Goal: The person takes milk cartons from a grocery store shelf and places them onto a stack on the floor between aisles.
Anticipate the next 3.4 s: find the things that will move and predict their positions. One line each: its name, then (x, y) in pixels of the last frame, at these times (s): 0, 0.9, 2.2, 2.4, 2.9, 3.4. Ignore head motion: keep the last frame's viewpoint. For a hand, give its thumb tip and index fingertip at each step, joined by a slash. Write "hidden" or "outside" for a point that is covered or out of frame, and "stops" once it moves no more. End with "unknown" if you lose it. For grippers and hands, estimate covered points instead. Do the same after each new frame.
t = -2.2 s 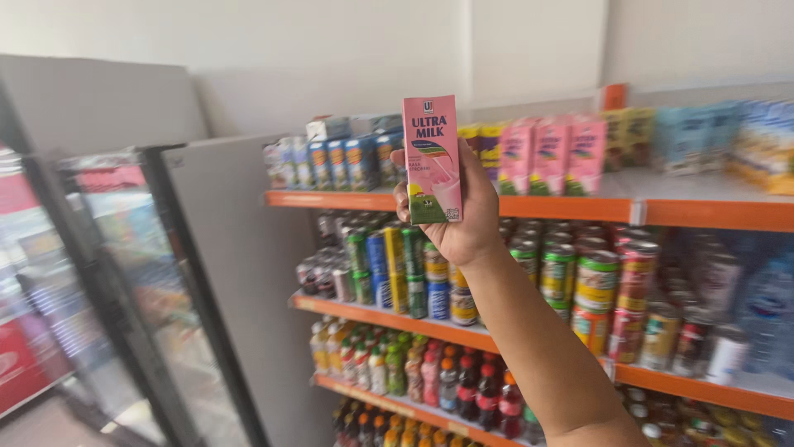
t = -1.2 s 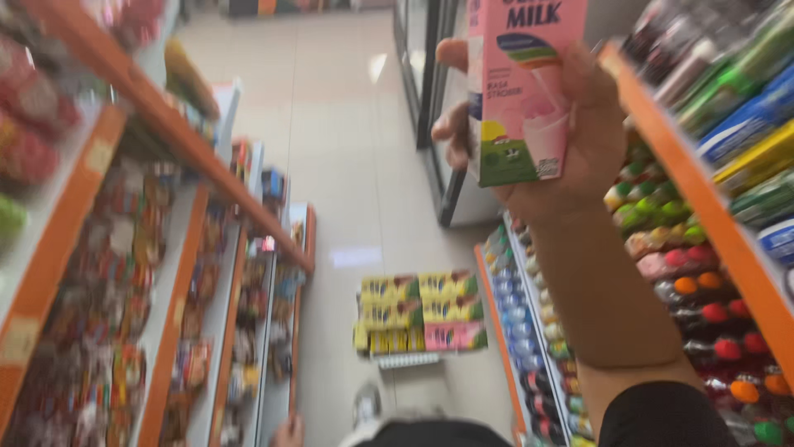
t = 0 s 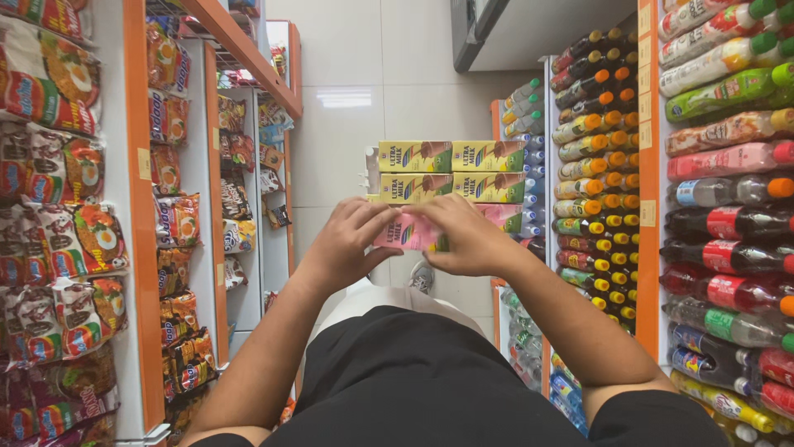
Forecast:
left hand: (402, 252)/(400, 210) (405, 235)/(398, 202) (406, 236)/(384, 188) (404, 235)/(383, 189) stops
right hand: (429, 257)/(407, 211) (429, 234)/(420, 204) (457, 232)/(443, 199) (461, 229)/(462, 187) stops

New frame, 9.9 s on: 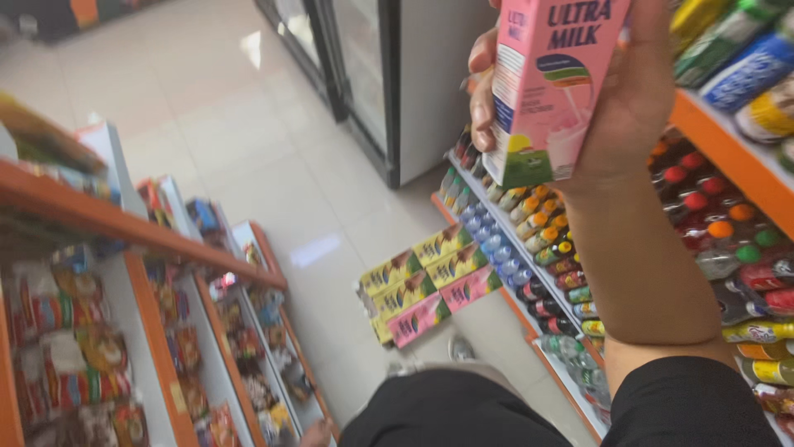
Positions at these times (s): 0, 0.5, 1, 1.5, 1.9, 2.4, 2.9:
pink Ultra Milk carton: (555, 81) (445, 184) (411, 244) (390, 277) stops
right hand: outside/(505, 8) (445, 176)/(423, 162) (414, 245)/(398, 228) (401, 292)/(376, 266) (399, 290)/(371, 269) (401, 293)/(369, 272) (400, 298)/(370, 265)

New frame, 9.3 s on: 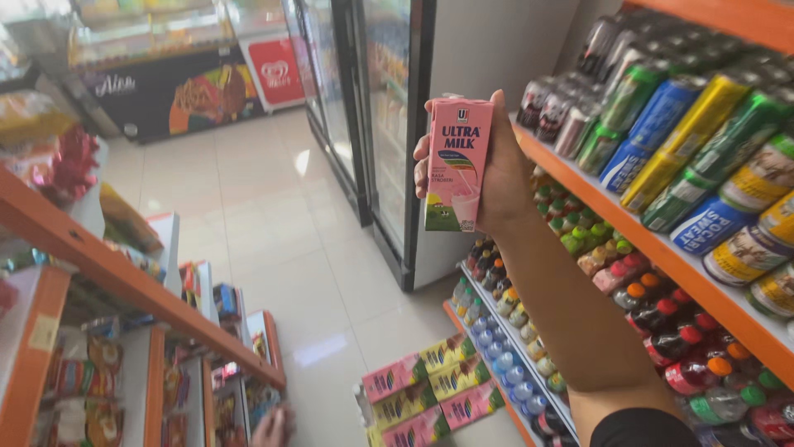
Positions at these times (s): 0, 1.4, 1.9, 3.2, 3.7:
pink Ultra Milk carton: (457, 165) (451, 356) (451, 347) (449, 360) (446, 360)
right hand: (502, 95)/(428, 109) (448, 343)/(443, 348) (473, 362)/(456, 333) (470, 377)/(450, 343) (483, 370)/(472, 330)

